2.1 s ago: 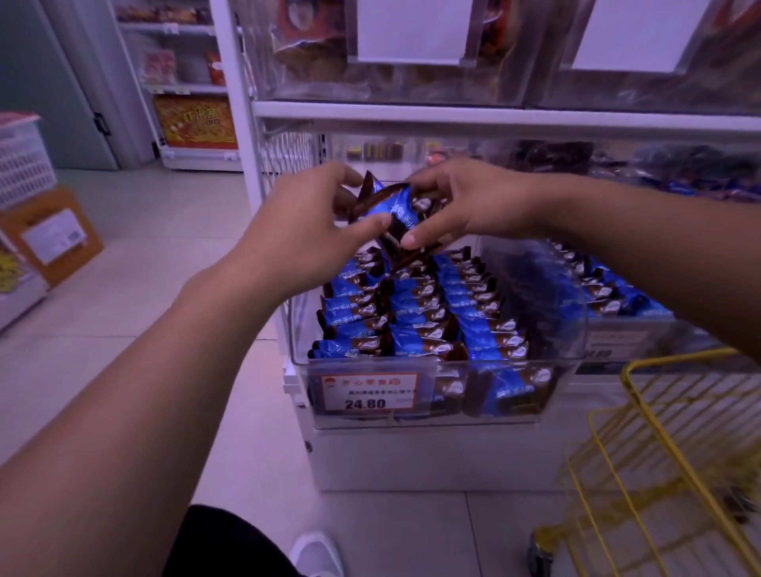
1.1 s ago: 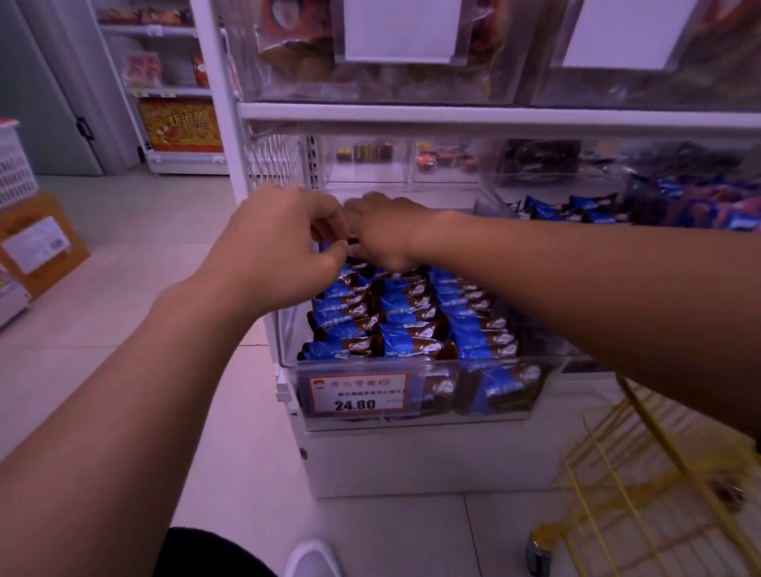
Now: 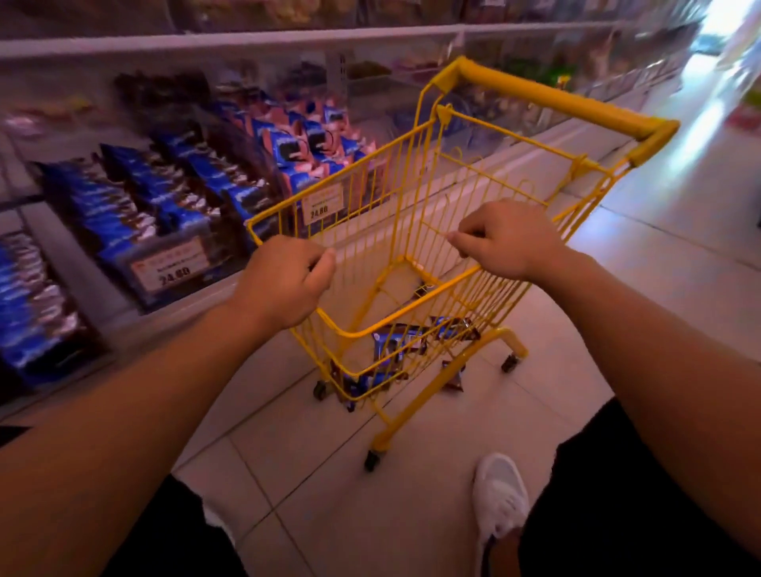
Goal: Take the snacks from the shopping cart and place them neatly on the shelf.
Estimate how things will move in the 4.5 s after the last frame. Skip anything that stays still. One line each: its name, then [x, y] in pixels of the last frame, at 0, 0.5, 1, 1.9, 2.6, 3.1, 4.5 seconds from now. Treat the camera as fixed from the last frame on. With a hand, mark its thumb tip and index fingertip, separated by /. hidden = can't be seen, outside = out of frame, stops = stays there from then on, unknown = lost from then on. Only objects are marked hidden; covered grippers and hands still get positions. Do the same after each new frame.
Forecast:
yellow shopping cart: [434, 262] [466, 239] [455, 241] [358, 300] stops
blue-brown cookie packet: [453, 376] [453, 376] [452, 385] [370, 267] [335, 275] [295, 289] [296, 287]
blue-brown cookie packet: [453, 328] [453, 328] [453, 328] [453, 328] [453, 328] [423, 367] [348, 288]
blue-brown cookie packet: [410, 337] [410, 337] [410, 337] [410, 337] [410, 337] [410, 337] [318, 294]
left hand: [333, 248]/[321, 281] [398, 229]/[387, 247] [399, 226]/[384, 236] [388, 300]/[384, 228] [338, 293]/[327, 254] [297, 311]/[287, 273] [305, 305]/[294, 277]
right hand: [448, 228]/[475, 245] [464, 400]/[460, 373] [455, 392]/[451, 387] [384, 284]/[371, 237] [399, 346]/[392, 325] [425, 367]/[408, 352] [345, 290]/[350, 289]

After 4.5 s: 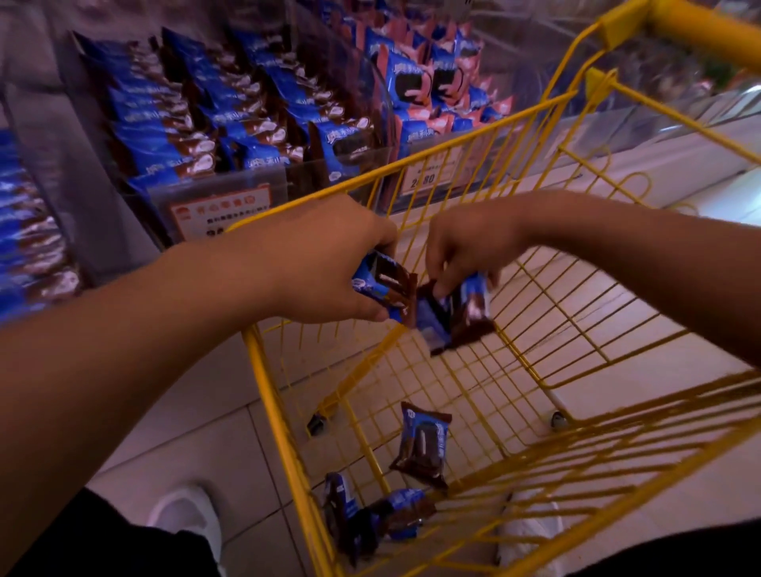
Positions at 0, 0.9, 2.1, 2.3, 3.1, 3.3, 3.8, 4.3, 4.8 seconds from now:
blue-brown cookie packet: [386, 285] [365, 221] [349, 173] [365, 160] [405, 182] [396, 185] [393, 123] [377, 107] outside
blue-brown cookie packet: [466, 309] [409, 188] [405, 207] [409, 205] [434, 219] [435, 221] [451, 141] [402, 156] outside
blue-brown cookie packet: [440, 324] [514, 209] [467, 198] [461, 204] [440, 273] [439, 262] [450, 199] [401, 220] outside
left hand: [397, 318]/[387, 271] [402, 101]/[443, 177] [426, 143]/[421, 150] [465, 117]/[435, 147] [427, 307]/[420, 142] [422, 309]/[408, 157] [378, 111]/[420, 132] [383, 84]/[374, 123] unknown
right hand: [440, 298]/[449, 299] [507, 193]/[479, 160] [485, 211]/[485, 179] [479, 212]/[470, 170] [450, 316]/[430, 130] [448, 293]/[421, 150] [488, 211]/[466, 119] [424, 226]/[414, 79] outside

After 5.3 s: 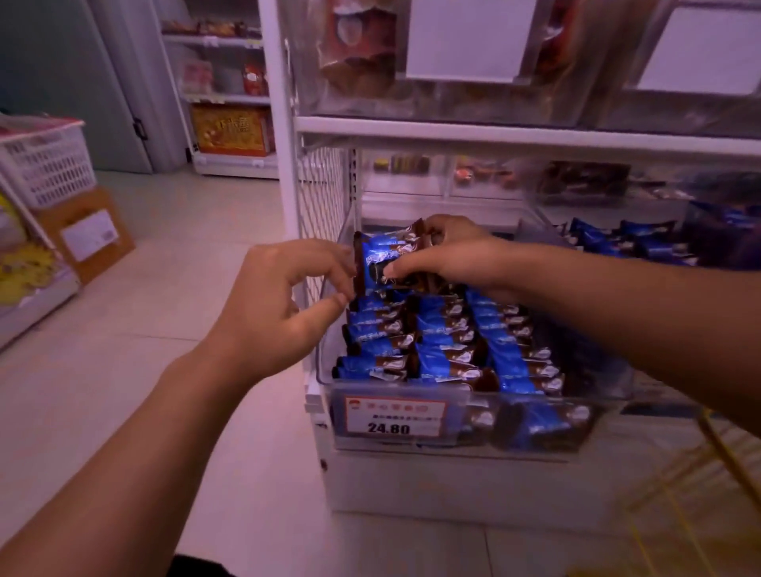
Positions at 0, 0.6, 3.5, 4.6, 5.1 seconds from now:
blue-brown cookie packet: [392, 236] [369, 243] hidden hidden hidden
blue-brown cookie packet: [392, 246] [371, 257] hidden hidden hidden
blue-brown cookie packet: [392, 264] [374, 277] hidden hidden hidden
left hand: [342, 296]/[351, 298] [347, 312]/[337, 319] [715, 574]/[698, 564] outside outside
right hand: [383, 276]/[398, 247] [371, 290]/[362, 232] outside outside outside

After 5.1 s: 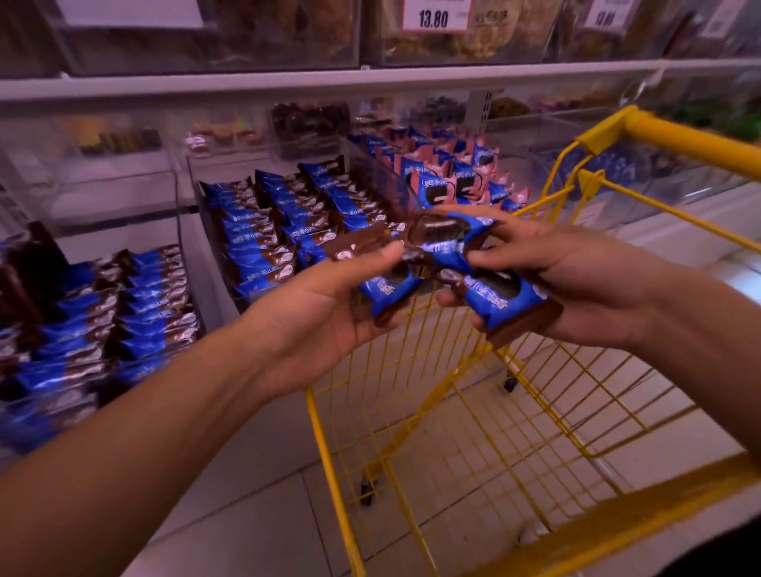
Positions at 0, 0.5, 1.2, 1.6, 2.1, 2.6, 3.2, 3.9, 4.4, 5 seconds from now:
blue-brown cookie packet: [505, 301] [480, 336] [468, 251] [417, 288] [421, 356] [389, 301] [272, 320] outside outside outside
blue-brown cookie packet: [449, 238] [416, 267] [393, 287] [370, 275] [401, 318] [378, 258] [320, 255] outside outside hidden
blue-brown cookie packet: [380, 276] [361, 259] [354, 289] [343, 271] [378, 298] [369, 238] [320, 226] outside hidden hidden
left hand: [405, 256]/[418, 245] [399, 248]/[400, 251] [370, 272]/[406, 263] [430, 328]/[430, 285] [403, 398]/[398, 282] [331, 209]/[413, 235] [245, 188]/[339, 224] outside outside outside
right hand: [470, 262]/[427, 214] [428, 287]/[407, 272] [484, 239]/[452, 192] [439, 273]/[443, 245] [438, 388]/[388, 286] [377, 319]/[394, 224] [302, 340]/[308, 236] outside outside outside

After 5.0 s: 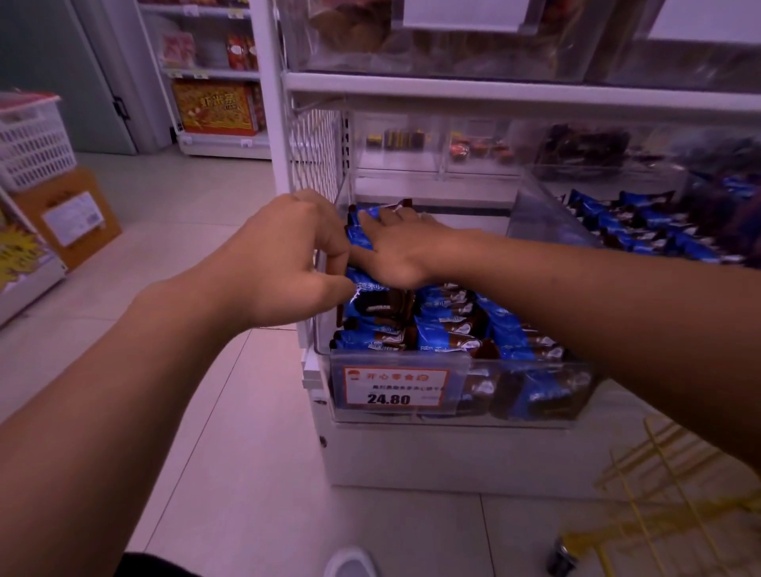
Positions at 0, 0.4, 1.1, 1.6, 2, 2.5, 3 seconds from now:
clear plastic snack bin: [458, 321] [458, 321] [458, 321] [456, 320] [455, 293] [444, 271] [443, 282]
left hand: [343, 288]/[332, 297] [371, 279]/[348, 290] [426, 319]/[414, 314] [443, 405]/[431, 356] [382, 328]/[399, 323] [385, 305]/[406, 301] [390, 337]/[408, 318]
right hand: [341, 249]/[362, 209] [398, 209]/[407, 221] [410, 290]/[424, 257] [520, 422]/[523, 373] [525, 335]/[555, 327] [504, 316]/[514, 306] [506, 331]/[521, 337]

